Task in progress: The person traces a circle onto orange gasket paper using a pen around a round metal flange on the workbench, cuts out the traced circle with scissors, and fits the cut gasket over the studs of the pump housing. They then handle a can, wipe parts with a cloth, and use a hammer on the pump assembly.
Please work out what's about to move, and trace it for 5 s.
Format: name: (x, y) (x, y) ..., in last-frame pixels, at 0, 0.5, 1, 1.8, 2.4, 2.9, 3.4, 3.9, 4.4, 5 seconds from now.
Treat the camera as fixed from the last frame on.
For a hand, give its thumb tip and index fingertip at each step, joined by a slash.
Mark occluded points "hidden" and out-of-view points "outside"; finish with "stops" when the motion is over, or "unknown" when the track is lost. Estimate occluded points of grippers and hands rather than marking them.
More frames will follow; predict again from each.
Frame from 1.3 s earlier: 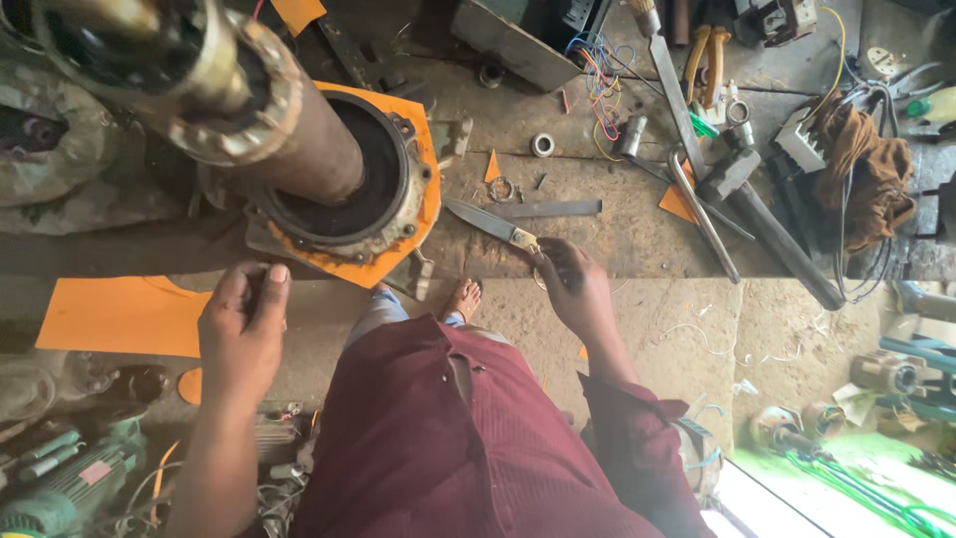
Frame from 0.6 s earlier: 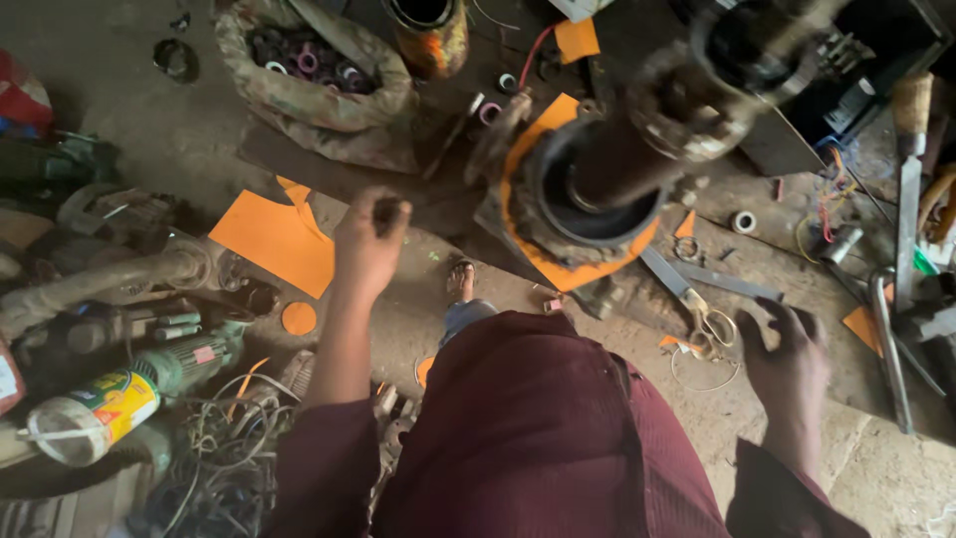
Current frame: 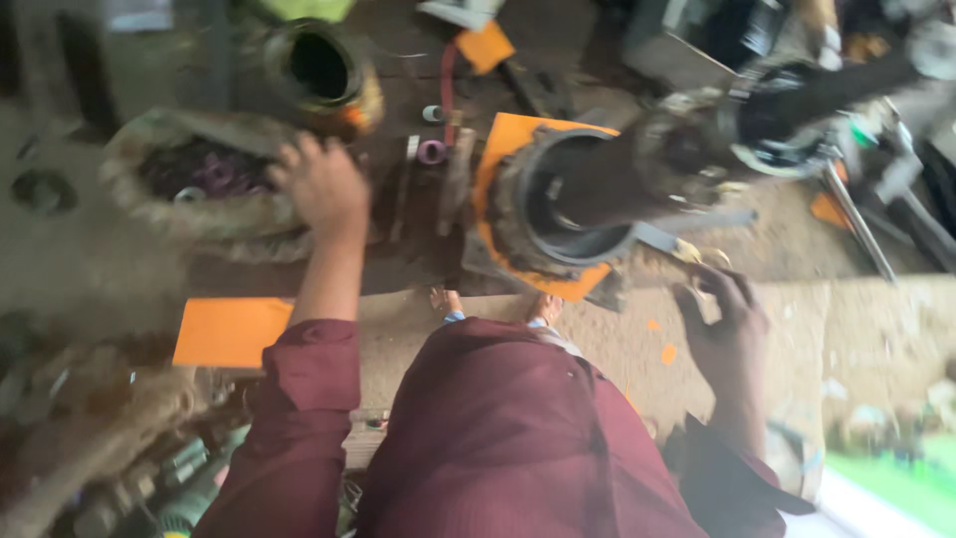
left hand: (350, 142)/(331, 137) (330, 147)/(319, 134) (372, 178)/(361, 168) (591, 297)/(576, 269) (447, 344)/(441, 326) (438, 330)/(434, 315) (430, 337)/(431, 322) (392, 309)/(397, 294) (411, 213)/(406, 199) (418, 236)/(406, 218)
right hand: (678, 289)/(695, 268) (635, 308)/(650, 286) (651, 319)/(662, 290) (636, 208)/(644, 193) (602, 194)/(596, 182) (586, 193)/(587, 175) (582, 199)/(583, 183) (604, 205)/(613, 163) (880, 197)/(920, 177) (871, 233)/(906, 200)

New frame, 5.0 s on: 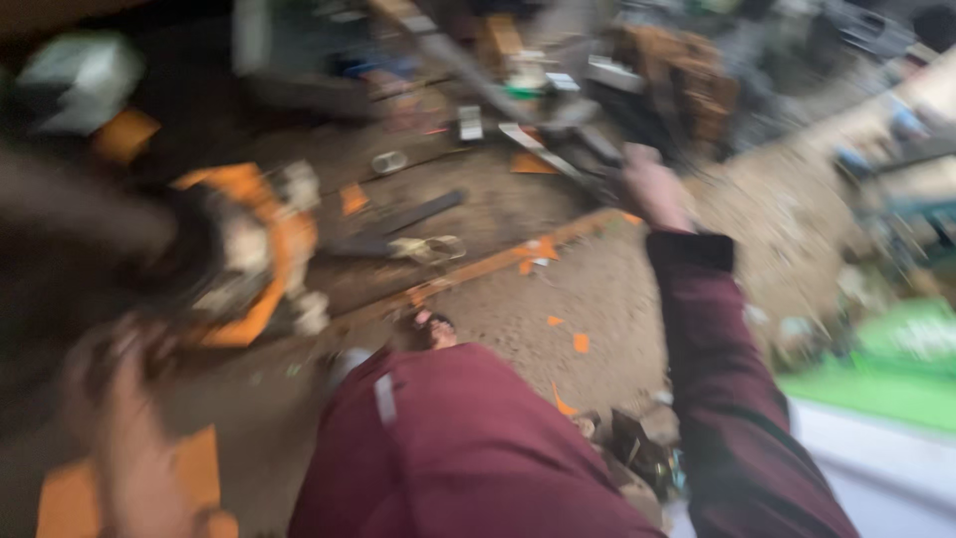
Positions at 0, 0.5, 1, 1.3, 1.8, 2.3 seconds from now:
steel hammer with dark handle: (605, 149) (527, 149) (415, 145) (294, 199) (338, 189) (352, 202)
left hand: (131, 330)/(112, 318) (169, 282)/(124, 272) (223, 292)/(192, 280) (219, 292)/(178, 277) (222, 293)/(178, 279) (207, 286)/(167, 270)
right hand: (602, 167)/(610, 129) (557, 196)/(558, 174) (457, 192)/(467, 142) (346, 210)/(324, 163) (375, 205)/(357, 157) (379, 218)/(366, 167)

